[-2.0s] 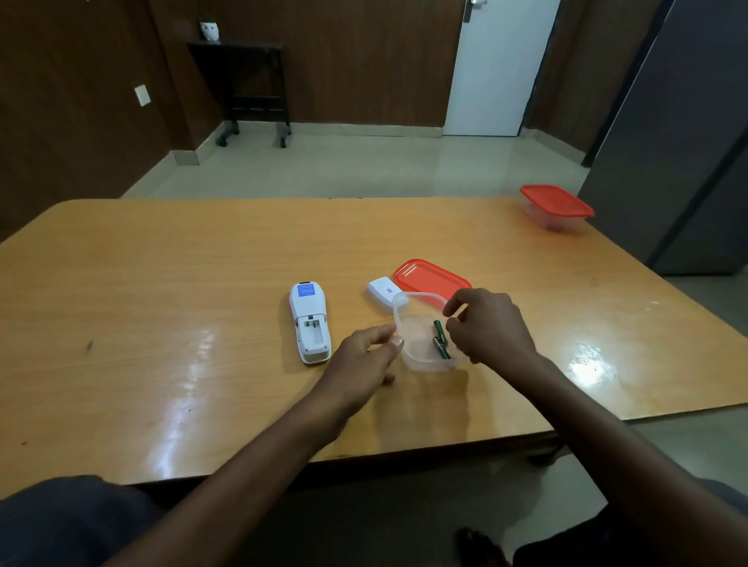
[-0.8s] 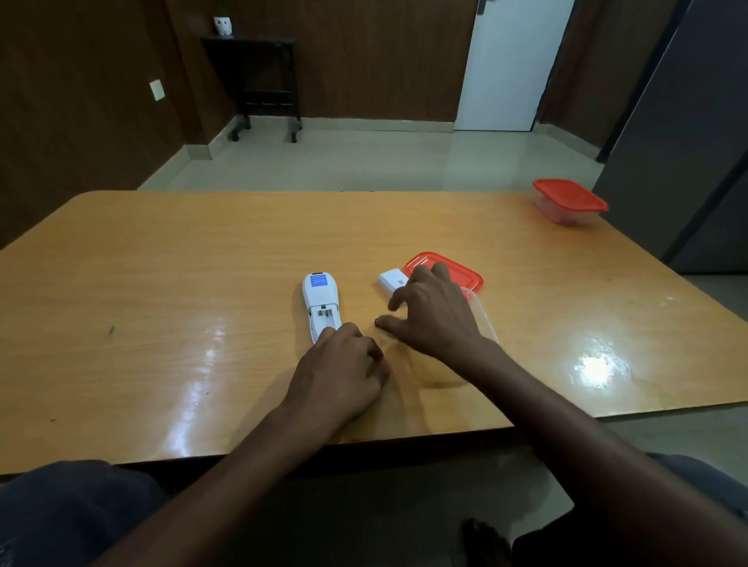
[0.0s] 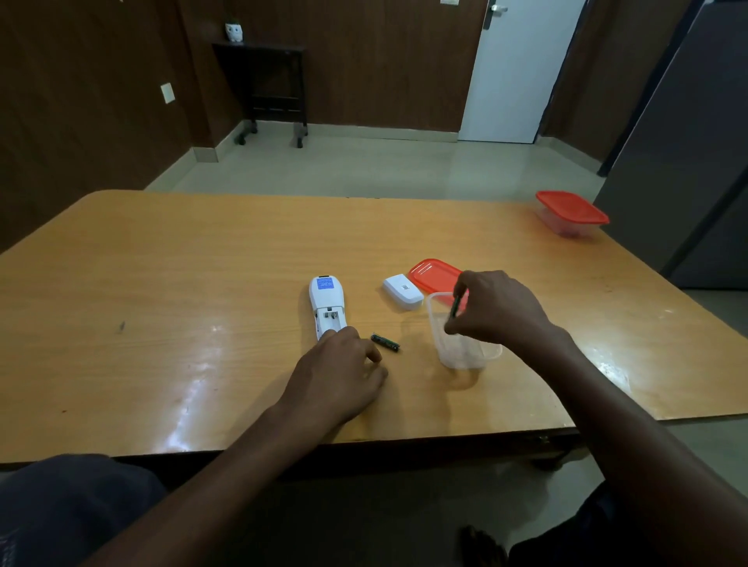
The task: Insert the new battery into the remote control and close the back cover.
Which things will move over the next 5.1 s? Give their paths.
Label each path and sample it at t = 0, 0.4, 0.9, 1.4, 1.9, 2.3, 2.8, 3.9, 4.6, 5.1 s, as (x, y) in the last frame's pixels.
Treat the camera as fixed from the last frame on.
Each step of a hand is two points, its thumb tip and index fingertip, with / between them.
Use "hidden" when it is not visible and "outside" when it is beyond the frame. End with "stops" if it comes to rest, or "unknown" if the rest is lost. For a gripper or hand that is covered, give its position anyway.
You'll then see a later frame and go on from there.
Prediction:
white battery cover: (403, 290) (403, 290) (403, 290) (403, 290) (403, 290) (403, 290) (403, 290) (403, 290) (403, 290) (381, 295)
green and black battery: (386, 343) hidden hidden hidden hidden hidden (376, 342) (326, 315) (328, 325) (328, 325)
green and black battery: (455, 307) (353, 314) (332, 318) (329, 318) (330, 322) stops
left hand: (388, 359)/(381, 348) (344, 309)/(346, 311) (308, 327)/(308, 315) (339, 339)/(325, 322) (332, 339)/(323, 321) stops
right hand: (451, 326)/(459, 302) (365, 341)/(351, 299) (343, 315)/(344, 306) (341, 308)/(337, 301) (340, 326)/(339, 326) (340, 325)/(340, 326) (380, 339)/(375, 331) (328, 317)/(339, 305) (340, 313)/(324, 313) (384, 302)/(391, 299)

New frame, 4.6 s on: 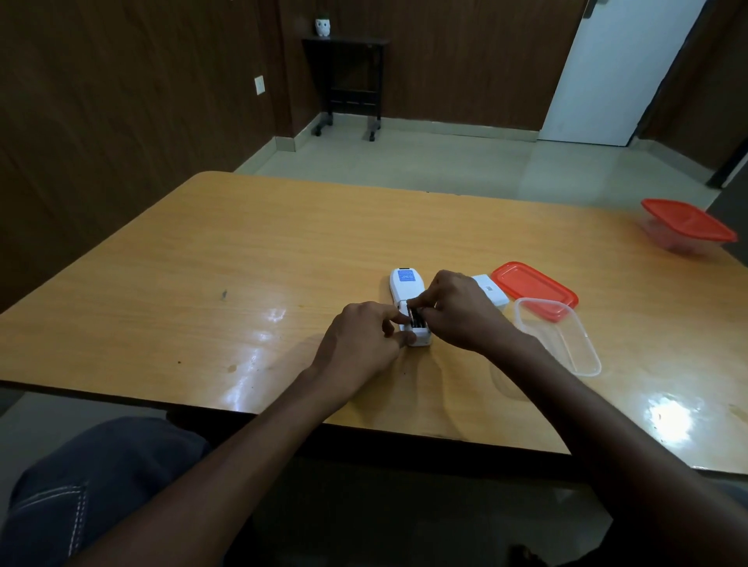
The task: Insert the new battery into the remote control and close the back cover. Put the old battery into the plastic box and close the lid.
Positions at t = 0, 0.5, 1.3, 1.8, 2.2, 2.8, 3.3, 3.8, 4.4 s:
white remote control: (409, 304) (412, 306) (411, 306) (411, 304) (409, 303) (396, 297) (425, 307) (419, 303) (399, 293)
white battery cover: (492, 291) (469, 294) (433, 299) (418, 323) (410, 322) (395, 326) (425, 339) (415, 338) hidden
left hand: (413, 331)/(409, 313) (414, 331)/(410, 316) (400, 322)/(409, 313) (378, 331)/(406, 319) (378, 322)/(385, 305) (397, 311)/(387, 282) (421, 318)/(412, 286) (398, 298)/(419, 279) (399, 297)/(379, 274)
right hand: (425, 307)/(408, 305) (470, 301)/(476, 299) (431, 305)/(447, 279) (399, 315)/(417, 305) (400, 330)/(408, 312) (396, 352)/(406, 284) (408, 379)/(426, 248) (397, 374)/(412, 255) (398, 357)/(411, 274)

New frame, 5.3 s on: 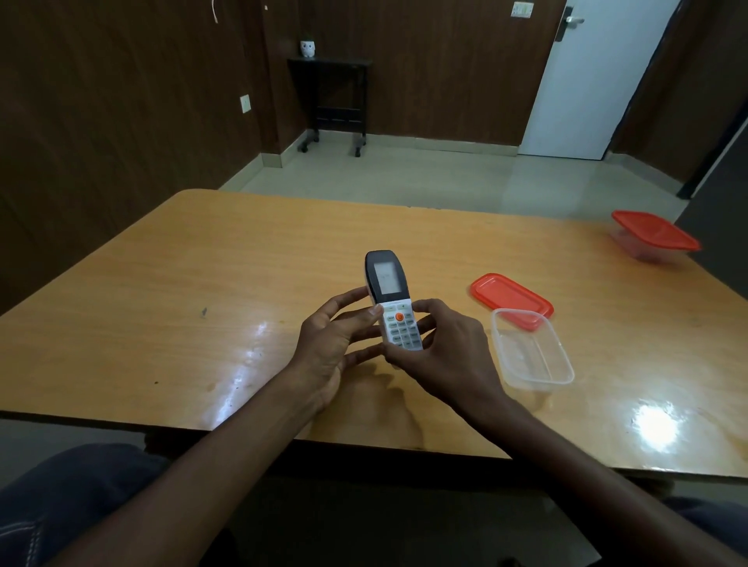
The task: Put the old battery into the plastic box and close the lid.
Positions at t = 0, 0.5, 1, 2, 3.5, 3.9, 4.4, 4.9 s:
white remote control: (394, 302) (440, 260) (444, 253) stops
clear plastic box: (531, 348) (531, 348) (531, 348) (531, 348) (393, 298) (399, 315) (392, 314) (386, 308)
red plastic lid: (512, 300) (512, 300) (512, 300) (535, 273) (419, 293) (409, 320) (401, 318) (385, 306)
left hand: (381, 309)/(370, 288) (385, 337)/(385, 325) (388, 332)/(385, 326) (496, 369)/(484, 325) (368, 296)/(376, 260) (415, 322)/(381, 261) (402, 303)/(375, 274) (377, 283)/(371, 266)
right hand: (382, 344)/(412, 296) (428, 280)/(451, 271) (428, 262)/(456, 254) (502, 278)/(552, 258) (447, 292)/(438, 277) (443, 303)/(445, 311) (427, 314)/(428, 303) (421, 303)/(424, 285)

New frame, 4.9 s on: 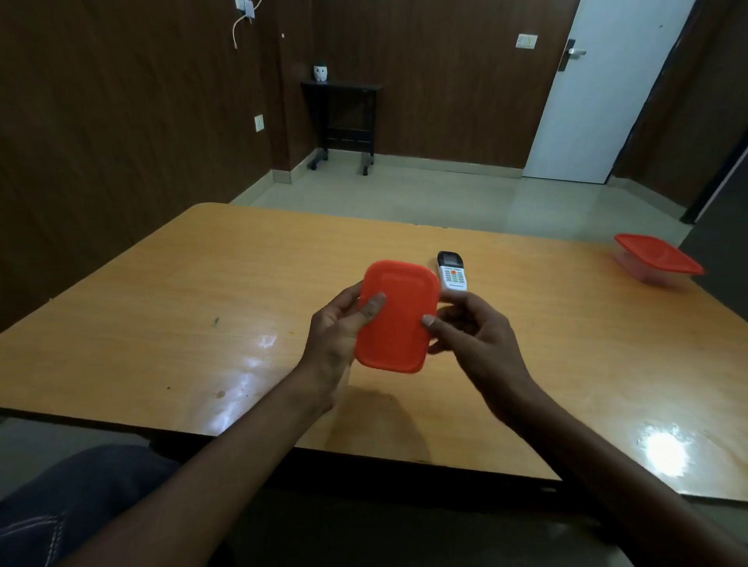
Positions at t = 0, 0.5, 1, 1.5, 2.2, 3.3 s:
clear plastic box: (395, 320) (398, 317) (407, 321) (419, 334) (413, 332) (44, 348)
red plastic lid: (396, 317) (404, 333) (407, 320) (419, 333) (413, 329) (19, 337)
left hand: (386, 296)/(380, 280) (402, 318)/(400, 279) (380, 309)/(361, 296) (394, 328)/(382, 306) (395, 335)/(375, 324) outside
right hand: (428, 317)/(432, 300) (435, 313)/(436, 289) (459, 307)/(463, 281) (446, 316)/(441, 305) (441, 315)/(452, 300) (11, 366)/(73, 318)

